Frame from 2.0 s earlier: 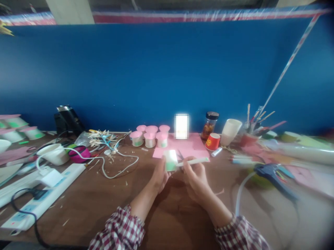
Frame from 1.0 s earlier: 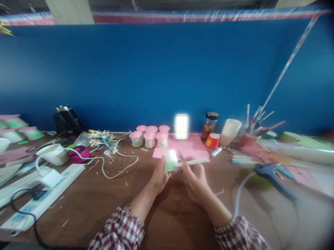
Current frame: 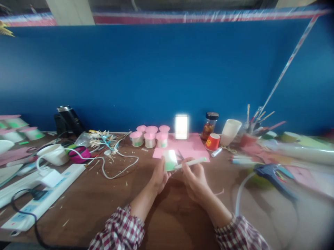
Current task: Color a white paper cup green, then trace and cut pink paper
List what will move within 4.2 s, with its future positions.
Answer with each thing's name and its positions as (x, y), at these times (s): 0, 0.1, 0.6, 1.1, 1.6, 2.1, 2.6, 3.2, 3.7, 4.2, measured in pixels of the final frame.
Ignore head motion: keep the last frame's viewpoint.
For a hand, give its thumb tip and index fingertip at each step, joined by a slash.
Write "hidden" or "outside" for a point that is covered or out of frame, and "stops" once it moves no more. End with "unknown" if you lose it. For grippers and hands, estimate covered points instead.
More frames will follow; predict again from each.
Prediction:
green marker with white barrel: (192, 162) (194, 162) (194, 162) (193, 163) (198, 160) stops
right hand: (183, 162)/(183, 166) (185, 161)/(185, 165) (184, 162)/(183, 165) (183, 163)/(181, 165) (189, 157)/(188, 160) (187, 160)/(185, 159) (186, 160)/(184, 161) (188, 159)/(186, 160) stops

